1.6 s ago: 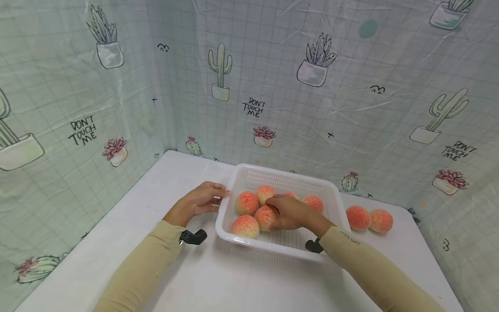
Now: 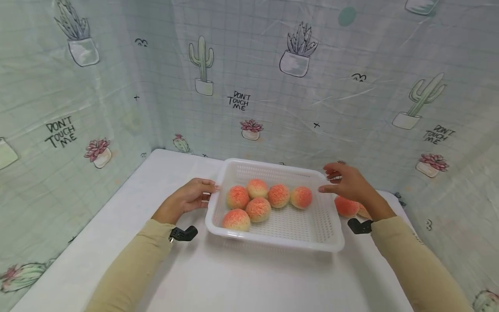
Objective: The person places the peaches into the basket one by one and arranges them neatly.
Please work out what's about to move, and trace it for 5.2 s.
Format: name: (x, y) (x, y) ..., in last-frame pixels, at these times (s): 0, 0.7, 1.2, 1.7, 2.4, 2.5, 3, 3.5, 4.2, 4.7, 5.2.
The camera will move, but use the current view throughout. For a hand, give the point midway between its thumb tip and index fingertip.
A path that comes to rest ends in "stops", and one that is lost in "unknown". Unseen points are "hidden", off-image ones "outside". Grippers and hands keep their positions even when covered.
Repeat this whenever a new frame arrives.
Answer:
reddish-orange peach: (347, 205) (347, 205) (346, 204) (345, 204) (348, 200) (348, 200) (348, 195) (342, 193) (327, 197) (316, 200) (306, 205)
right hand: (320, 180) (351, 197) (344, 202) (343, 203) (348, 200) (348, 199) (348, 194) (341, 193) (325, 197) (313, 200) (302, 206)

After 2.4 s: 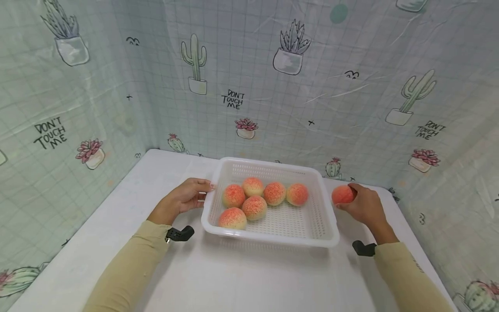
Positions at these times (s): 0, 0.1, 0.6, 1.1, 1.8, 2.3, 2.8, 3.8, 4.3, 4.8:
reddish-orange peach: (343, 197) (343, 196) (343, 192) (336, 190) (322, 194) (311, 197) (301, 202) (288, 212) (282, 217) (275, 219)
right hand: (343, 196) (343, 196) (343, 191) (335, 190) (320, 194) (308, 197) (298, 203) (282, 215) (276, 220) (269, 221)

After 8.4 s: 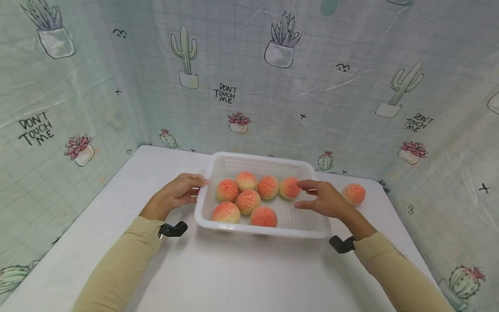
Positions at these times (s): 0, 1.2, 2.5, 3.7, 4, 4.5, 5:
right hand: (295, 196) (354, 181) (357, 193) (361, 191) (362, 190) (359, 187) (350, 183)

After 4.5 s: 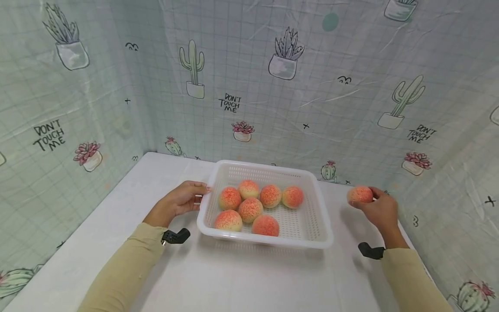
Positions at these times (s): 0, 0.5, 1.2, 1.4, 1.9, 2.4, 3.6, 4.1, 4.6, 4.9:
speckled orange-yellow peach: (360, 197) (353, 193) (346, 190) (344, 189) (338, 191) (333, 194) (318, 199) (310, 199) (304, 201) (300, 203)
right hand: (362, 196) (352, 191) (344, 189) (342, 189) (337, 190) (331, 194) (315, 198) (308, 199) (300, 202) (296, 204)

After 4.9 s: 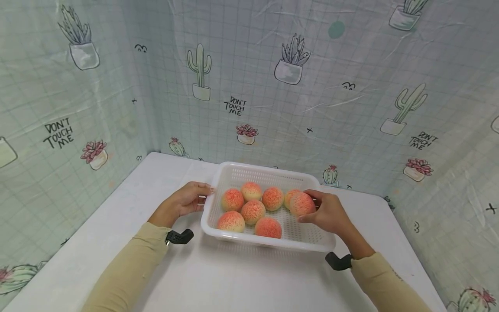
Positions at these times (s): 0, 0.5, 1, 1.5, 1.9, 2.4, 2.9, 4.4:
speckled orange-yellow peach: (302, 205) (298, 208) (295, 211) (292, 212) (290, 213) (287, 213) (285, 214) (287, 217)
right hand: (299, 207) (294, 209) (292, 210) (288, 213) (285, 214) stops

